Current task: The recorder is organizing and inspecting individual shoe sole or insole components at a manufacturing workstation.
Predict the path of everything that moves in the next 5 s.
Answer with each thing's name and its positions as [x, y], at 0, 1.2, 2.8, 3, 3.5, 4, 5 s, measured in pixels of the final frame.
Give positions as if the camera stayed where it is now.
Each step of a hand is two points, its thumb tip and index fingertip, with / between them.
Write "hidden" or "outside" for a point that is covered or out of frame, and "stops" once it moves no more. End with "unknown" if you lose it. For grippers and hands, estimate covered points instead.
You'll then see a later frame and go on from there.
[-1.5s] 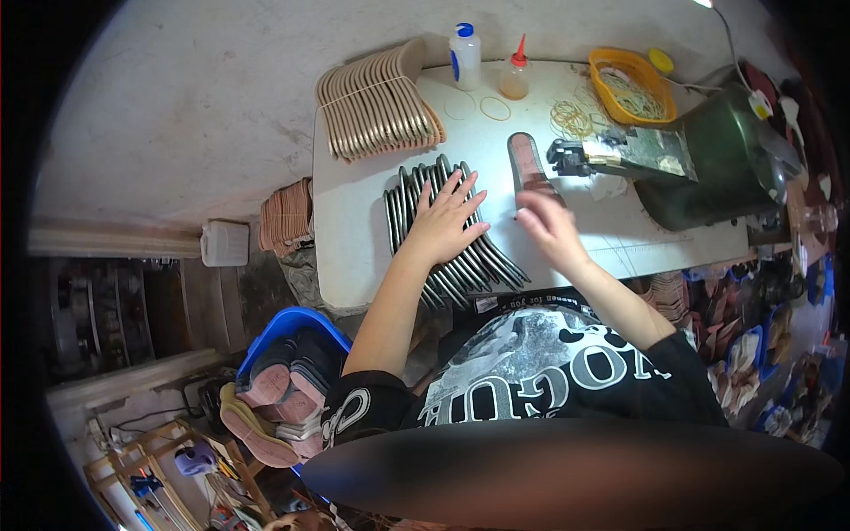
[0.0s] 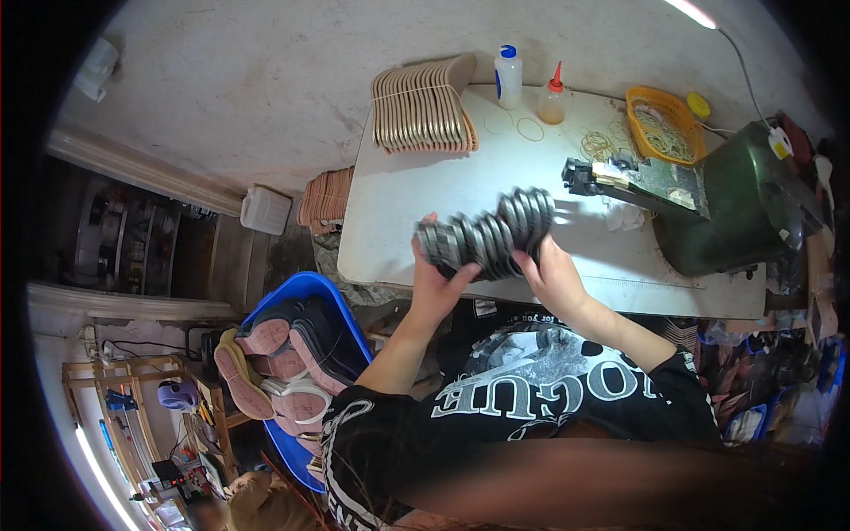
stack of dark-edged insoles: [483, 236] [520, 287] [516, 294] [515, 297] [510, 297] [492, 304] [466, 256]
pale rubber band: [498, 122] [498, 122] [568, 239] [551, 252] [539, 252] [515, 288] [472, 280]
left hand: [483, 268]/[432, 218] [517, 320]/[531, 240] [528, 259]/[537, 244] [532, 259]/[541, 246] [529, 251]/[505, 255] [472, 278]/[466, 271] [452, 298]/[399, 215]
right hand: [518, 253]/[528, 227] [569, 331]/[570, 336] [562, 245]/[579, 248] [544, 268]/[554, 246] [543, 276]/[546, 242] [554, 339]/[554, 300] [519, 277]/[523, 211]

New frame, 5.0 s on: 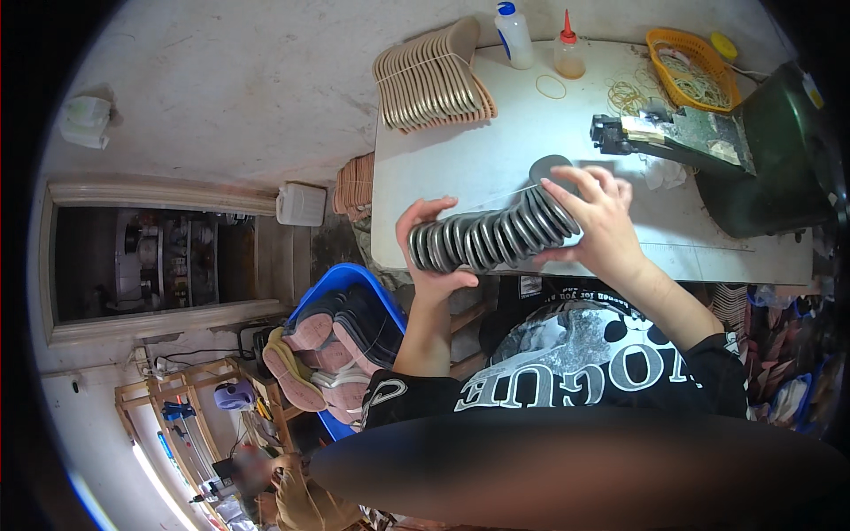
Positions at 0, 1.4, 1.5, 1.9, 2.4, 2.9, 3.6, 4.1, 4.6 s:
stack of dark-edged insoles: [494, 234] [490, 198] [480, 211] [516, 198] [517, 202] [520, 203] [398, 53] [404, 78] [404, 78]
pale rubber band: [498, 264] [505, 231] [507, 237] [509, 205] [508, 200] [516, 201] [383, 40] [382, 66] [382, 66]
left hand: [483, 281]/[416, 199] [495, 233]/[467, 192] [493, 241]/[468, 200] [494, 207]/[461, 188] [483, 206]/[475, 211] [479, 219]/[467, 208] [362, 78]/[345, 71] [391, 333]/[388, 322] [359, 437]/[360, 454]
right hand: [555, 250]/[551, 178] [539, 224]/[537, 172] [547, 231]/[540, 179] [536, 210]/[562, 216] [539, 206]/[558, 201] [557, 227]/[565, 192] [432, 99]/[451, 53] [551, 285]/[533, 261] [525, 265]/[514, 250]

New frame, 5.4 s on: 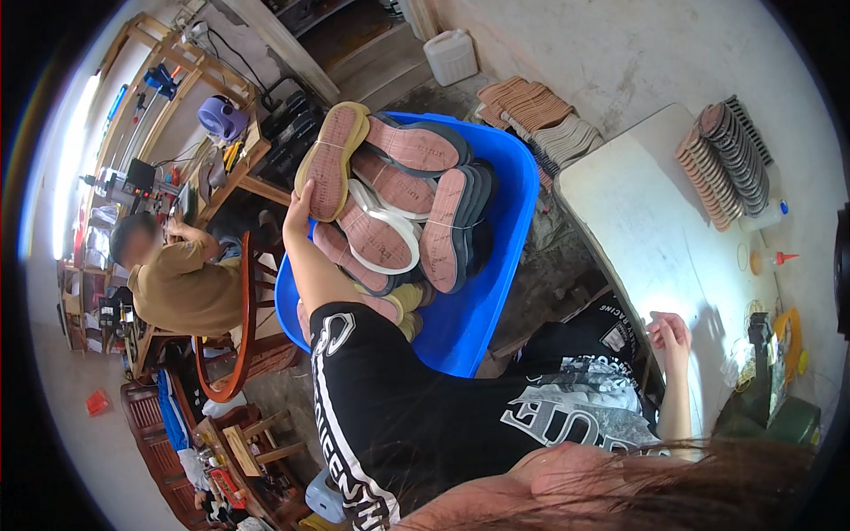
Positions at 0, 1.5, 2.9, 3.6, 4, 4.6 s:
large bundle of yellow-edged insoles: [331, 161] [343, 151] [390, 179] [637, 260] [671, 274] [671, 287]
small bundle of yellow-edged insoles: hidden hidden [334, 147] [334, 147] [334, 147] [324, 125]
pale rubber band: [331, 145] [347, 131] [390, 178] [632, 259] [687, 259] [693, 270]
left hand: [313, 182]/[307, 184] [330, 159]/[323, 151] [394, 244]/[357, 193] [584, 327]/[582, 240] [637, 264]/[625, 215] [348, 137]/[313, 132]
right hand: [661, 322]/[657, 317] [660, 328]/[655, 324] [645, 320]/[642, 315] [652, 330]/[655, 244] [678, 300]/[697, 284] [672, 329]/[692, 315]

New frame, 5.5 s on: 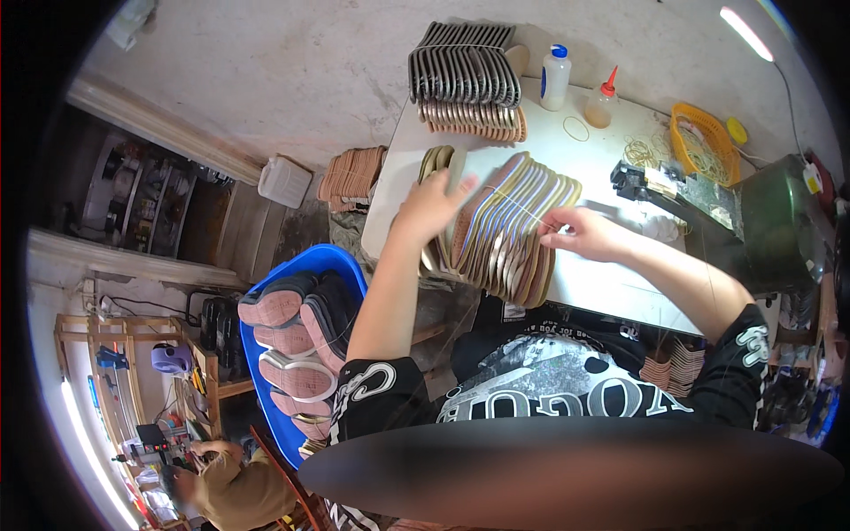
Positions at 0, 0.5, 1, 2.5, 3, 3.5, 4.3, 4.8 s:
large bundle of yellow-edged insoles: [515, 228] [524, 234] [527, 234] [538, 224] stops
pale rubber band: [521, 208] [524, 132] [573, 89] hidden hidden hidden hidden hidden
yellow-edged pink insole: hidden hidden [577, 271] [623, 228] [625, 197] [633, 195] [631, 175] [621, 163]
left hand: [476, 182]/[445, 174] [524, 248]/[479, 204] [520, 244]/[476, 202] [627, 182]/[625, 175] [645, 186]/[621, 147] [642, 155]/[623, 136] [648, 154]/[646, 123] [630, 170]/[617, 152]
right hand: [546, 238]/[545, 232] [522, 134]/[522, 135] [550, 96]/[551, 94] [636, 225]/[608, 233] [635, 220]/[626, 233] [649, 232]/[635, 232] [638, 213]/[619, 214] [646, 190]/[624, 188]

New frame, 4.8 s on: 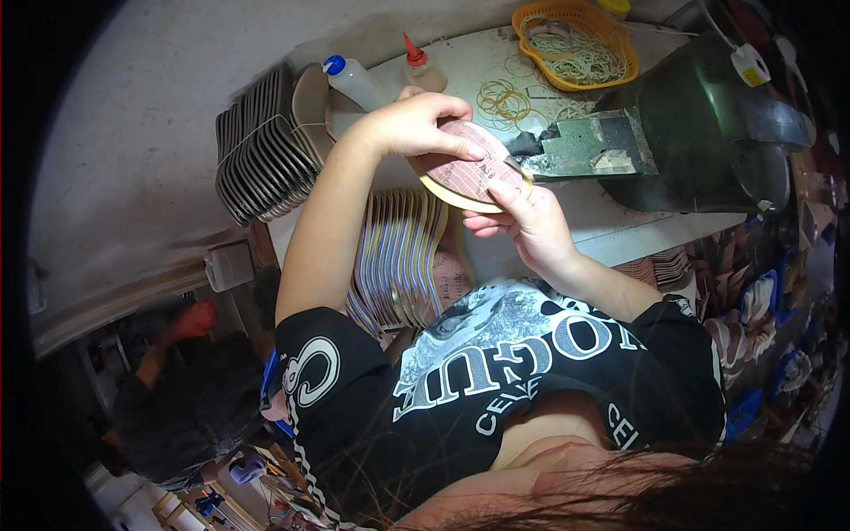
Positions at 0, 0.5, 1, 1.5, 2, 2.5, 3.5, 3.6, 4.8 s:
yellow-edged pink insole: [458, 159] [448, 184] [490, 250] [509, 232] [499, 198] [484, 153] [461, 267] [466, 269] [489, 203]
left hand: [475, 158]/[455, 135] [469, 163]/[446, 159] [491, 173]/[472, 197] [484, 184]/[466, 196] [465, 137]/[437, 162] [481, 148]/[500, 101] [487, 175]/[470, 191] [488, 175]/[471, 192] [455, 108]/[439, 140]
right hand: [497, 184]/[475, 187] [503, 180]/[478, 183] [500, 208]/[487, 191] [505, 197]/[494, 194] [520, 252]/[503, 260] [500, 184]/[477, 194] [503, 170]/[483, 179] [503, 170]/[484, 179] [505, 203]/[486, 213]

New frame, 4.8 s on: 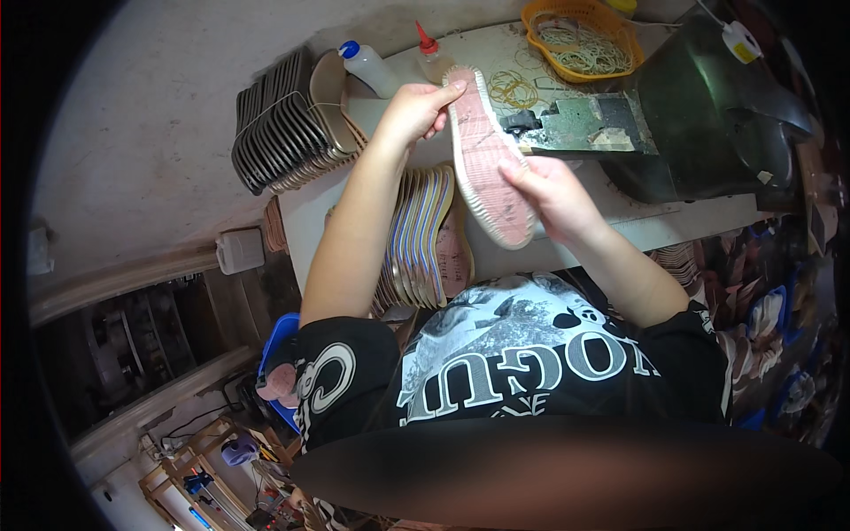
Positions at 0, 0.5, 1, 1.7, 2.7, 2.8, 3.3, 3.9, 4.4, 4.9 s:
large bundle of yellow-edged insoles: [422, 239] [422, 239] [422, 239] [422, 239] [406, 232] [396, 231] [386, 228] stops
yellow-edged pink insole: [483, 159] [436, 232] [460, 258] [501, 174] [471, 228] [471, 228] [471, 228] hidden hidden hidden
yellow-edged pink insole: hidden hidden hidden hidden [452, 231] [450, 230] [451, 230] [480, 200] [473, 164] [490, 149]
left hand: [463, 89]/[447, 117] [449, 180]/[466, 193] [469, 186]/[473, 203] [492, 96]/[470, 108] [427, 212]/[418, 183] [422, 206]/[411, 178] [424, 221]/[426, 187] [495, 209]/[477, 181] [470, 121]/[452, 108] [483, 96]/[460, 95]
right hand: [505, 173]/[488, 184] [486, 219]/[490, 203] [506, 213]/[521, 209] [540, 198]/[528, 206] [481, 227]/[501, 228] [460, 247]/[472, 247] [488, 293]/[481, 277] [496, 232]/[498, 239] [501, 220]/[485, 210] [521, 208]/[502, 204]

